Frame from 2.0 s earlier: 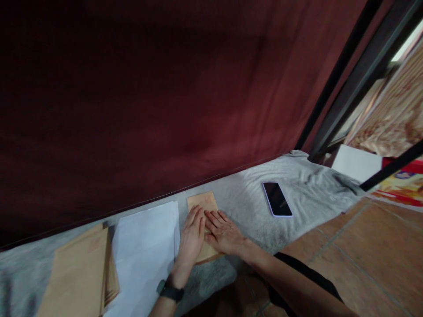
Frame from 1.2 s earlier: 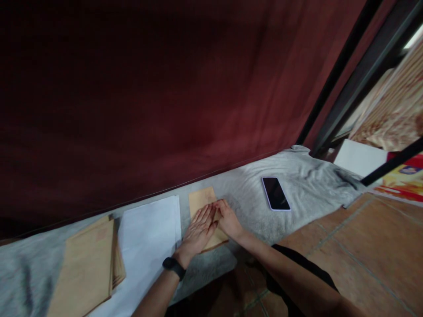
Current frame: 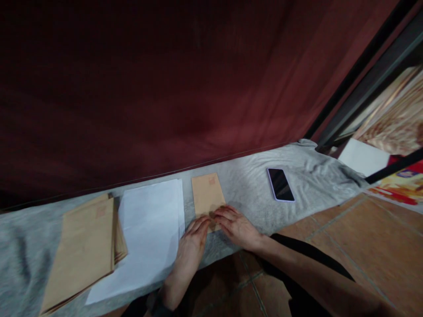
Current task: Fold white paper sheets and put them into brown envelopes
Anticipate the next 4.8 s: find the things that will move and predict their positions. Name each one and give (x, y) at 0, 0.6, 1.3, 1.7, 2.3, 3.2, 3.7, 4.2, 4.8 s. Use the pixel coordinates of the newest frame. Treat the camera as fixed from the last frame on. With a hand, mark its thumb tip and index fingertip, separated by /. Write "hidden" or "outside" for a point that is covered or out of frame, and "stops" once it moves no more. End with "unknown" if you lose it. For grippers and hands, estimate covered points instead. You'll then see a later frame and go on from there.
left hand: (205, 230)/(213, 222) (199, 229)/(202, 218) (205, 227)/(192, 212) (211, 215)/(203, 203) (215, 220)/(210, 219) (205, 226)/(197, 226) (218, 203)/(218, 190) (218, 196)/(219, 184) (227, 252)/(227, 225)
right hand: (219, 229)/(209, 223) (226, 242)/(218, 228) (225, 233)/(224, 232) (224, 219)/(218, 212) (221, 222)/(217, 228) (222, 249)/(216, 222) (221, 249)/(217, 222) (222, 249)/(217, 222) (235, 229)/(224, 225)

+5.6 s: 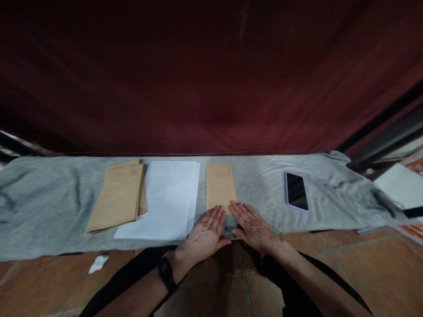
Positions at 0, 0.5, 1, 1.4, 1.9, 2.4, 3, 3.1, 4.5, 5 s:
left hand: (229, 242)/(227, 214) (228, 239)/(225, 215) (221, 233)/(218, 215) (230, 209)/(234, 193) (231, 196)/(232, 183) (228, 237)/(232, 214) (223, 236)/(222, 214) (222, 236)/(220, 214) (207, 219)/(220, 210) (229, 224)/(229, 203)
right hand: (234, 230)/(230, 209) (230, 235)/(226, 212) (230, 237)/(230, 213) (229, 238)/(229, 214) (231, 239)/(229, 212) (230, 230)/(227, 211) (230, 234)/(229, 211) (230, 234)/(229, 211) (223, 231)/(221, 210) (232, 228)/(226, 211)

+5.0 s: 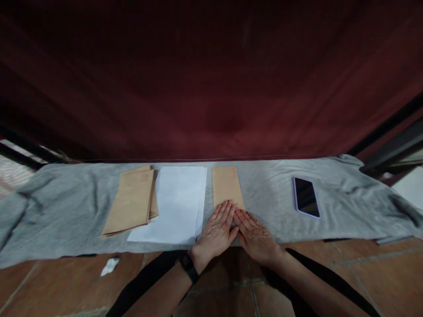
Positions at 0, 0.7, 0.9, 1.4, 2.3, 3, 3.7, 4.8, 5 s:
left hand: (237, 229)/(236, 207) (236, 235)/(235, 210) (234, 233)/(233, 209) (229, 228)/(230, 209) (234, 185)/(235, 176) (230, 233)/(230, 211) (222, 218)/(224, 211) (229, 207)/(226, 204) (226, 207)/(221, 203)
right hand: (240, 233)/(233, 215) (233, 226)/(231, 208) (230, 225)/(228, 205) (231, 210)/(229, 195) (222, 234)/(226, 211) (234, 237)/(235, 215) (238, 208)/(238, 210) (241, 205)/(239, 205) (239, 207)/(242, 208)

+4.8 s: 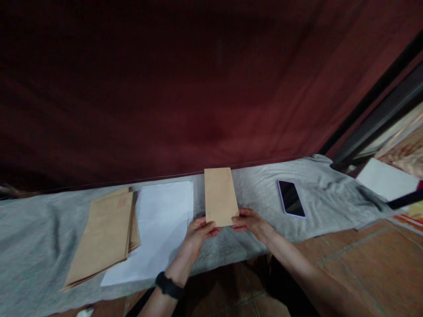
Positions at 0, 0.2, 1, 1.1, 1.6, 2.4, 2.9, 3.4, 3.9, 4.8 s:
left hand: (219, 223)/(217, 219) (217, 223)/(212, 218) (209, 231)/(216, 222) (215, 232)/(223, 222) (234, 245)/(232, 224) (223, 248)/(226, 224) (221, 249)/(216, 227) (226, 245)/(223, 226) (228, 243)/(222, 226) (230, 244)/(226, 225)

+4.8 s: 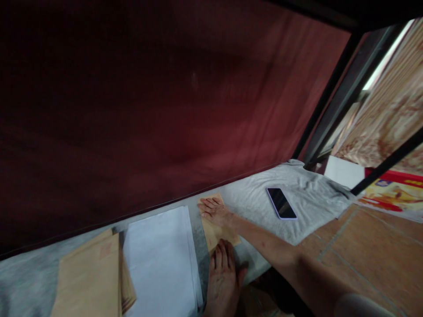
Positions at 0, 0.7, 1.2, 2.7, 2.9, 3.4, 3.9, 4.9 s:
left hand: (238, 266)/(230, 245) (236, 264)/(230, 249) (221, 268)/(221, 253) (229, 264)/(224, 250) (231, 262)/(225, 249) (233, 260)/(228, 248) (231, 257)/(226, 239) (238, 267)/(231, 245)
right hand: (203, 215)/(198, 207) (222, 247)/(215, 232) (236, 271)/(227, 245) (241, 261)/(233, 246) (240, 252)/(235, 246) (237, 237)/(235, 235) unknown

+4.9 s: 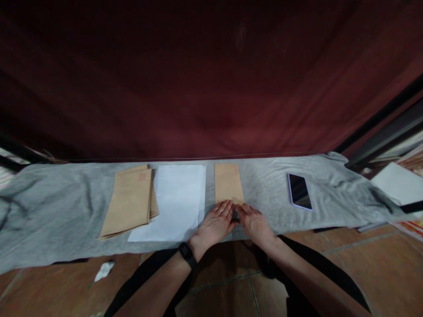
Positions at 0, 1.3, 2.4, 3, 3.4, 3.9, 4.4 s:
small brown envelope: (228, 185) (232, 177) (239, 166) (229, 180) stops
left hand: (236, 224)/(235, 207) (223, 196)/(220, 194) (227, 193)/(227, 190) unknown
right hand: (243, 217)/(236, 210) (242, 197)/(243, 196) (249, 192)/(243, 184) (238, 200)/(236, 188) (234, 203)/(237, 187) (240, 203)/(241, 188) (247, 201)/(247, 186)

